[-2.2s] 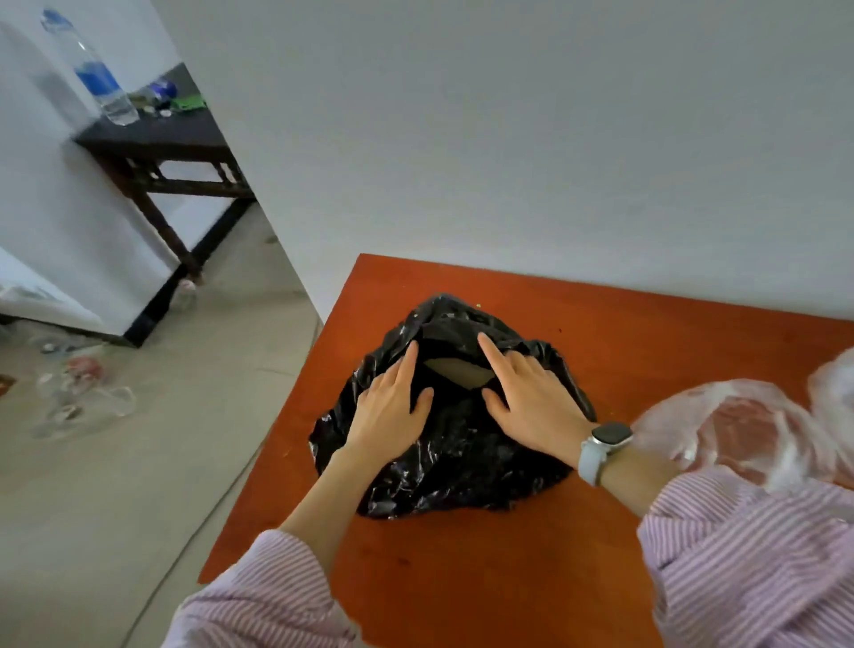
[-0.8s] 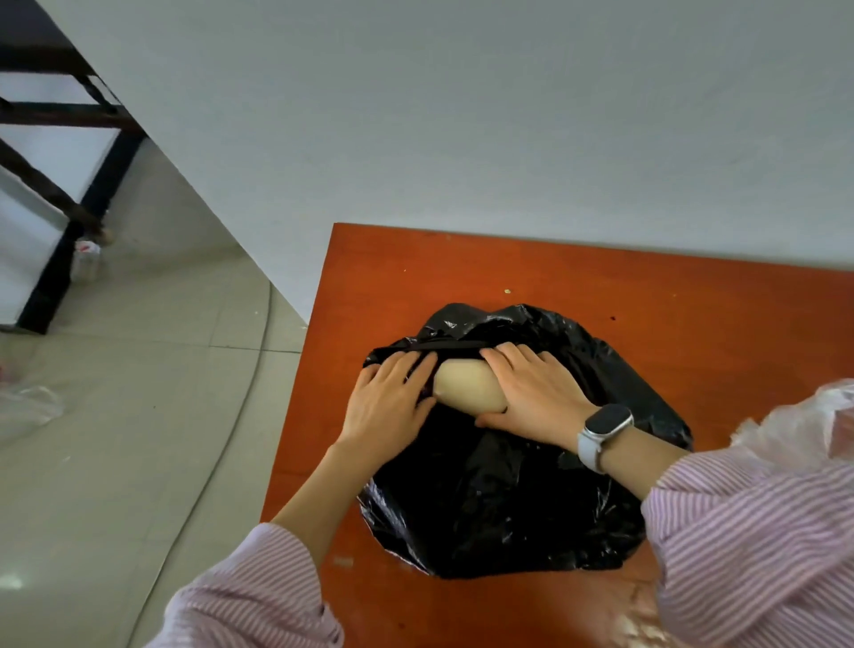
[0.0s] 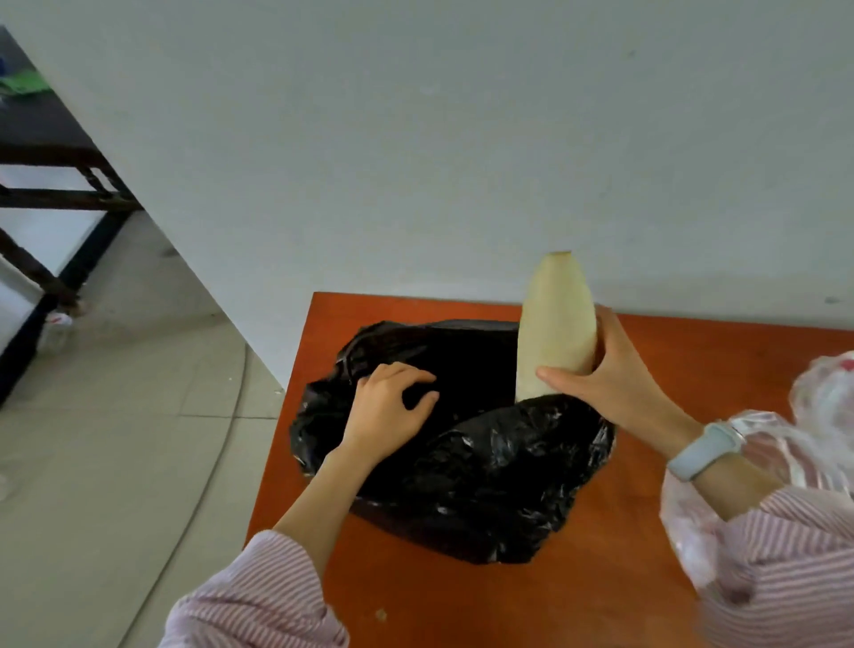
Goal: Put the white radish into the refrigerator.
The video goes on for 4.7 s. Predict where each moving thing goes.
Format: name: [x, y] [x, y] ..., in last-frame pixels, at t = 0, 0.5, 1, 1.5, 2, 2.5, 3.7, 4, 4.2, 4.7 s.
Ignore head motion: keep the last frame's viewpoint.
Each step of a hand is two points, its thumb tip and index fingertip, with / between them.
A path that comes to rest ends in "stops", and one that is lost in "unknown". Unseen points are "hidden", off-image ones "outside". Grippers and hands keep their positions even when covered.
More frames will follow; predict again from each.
white radish: [555, 341] [677, 323] outside outside hidden hidden hidden hidden hidden hidden
black plastic bag: [454, 438] [446, 412] [446, 412] hidden hidden hidden hidden hidden hidden hidden
left hand: [435, 391]/[433, 376] [558, 407]/[537, 309] outside outside unknown
right hand: [534, 367]/[564, 301] [733, 295]/[734, 286] outside unknown

